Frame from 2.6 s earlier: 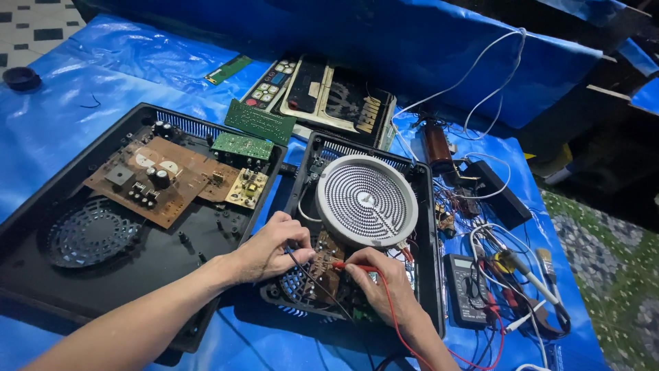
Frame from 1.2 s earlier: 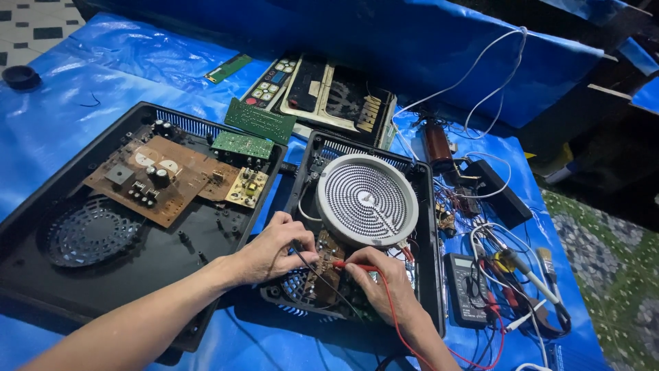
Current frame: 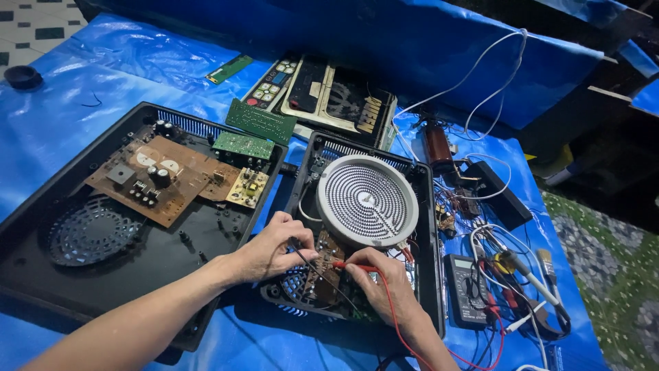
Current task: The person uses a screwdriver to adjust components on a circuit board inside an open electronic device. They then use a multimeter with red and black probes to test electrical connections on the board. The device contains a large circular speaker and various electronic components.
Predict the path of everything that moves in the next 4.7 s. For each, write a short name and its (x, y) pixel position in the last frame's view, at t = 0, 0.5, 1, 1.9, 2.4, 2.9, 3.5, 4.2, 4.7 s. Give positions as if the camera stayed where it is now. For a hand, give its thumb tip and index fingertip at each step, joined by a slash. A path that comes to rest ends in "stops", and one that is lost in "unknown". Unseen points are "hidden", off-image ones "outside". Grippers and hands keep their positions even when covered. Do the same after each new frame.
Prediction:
black multimeter probe: (295, 244) (295, 247) (298, 250) (297, 251) (300, 253) (298, 250) (299, 249) (298, 252) (301, 279)
left hand: (317, 258)/(307, 259) (316, 261)/(309, 262) (316, 266)/(311, 265) (318, 267)/(309, 268) (317, 267)/(312, 267) (316, 265)/(311, 266) (314, 264)/(310, 263) (318, 267)/(309, 268) (324, 282)/(304, 281)

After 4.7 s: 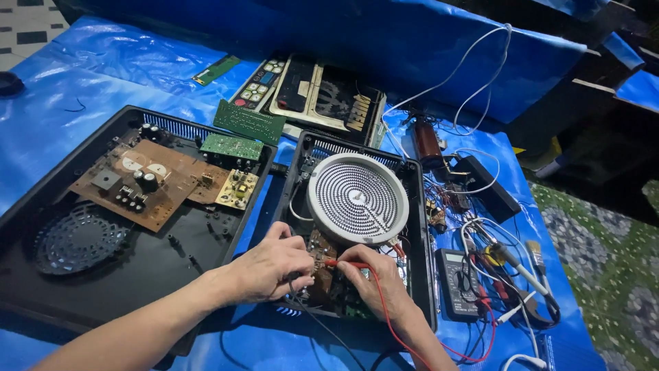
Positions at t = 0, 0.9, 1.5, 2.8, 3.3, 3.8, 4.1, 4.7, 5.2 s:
black multimeter probe: (292, 278) (284, 251) (284, 255) stops
left hand: (315, 281)/(295, 281) (311, 259)/(305, 257) (308, 263)/(301, 261) stops

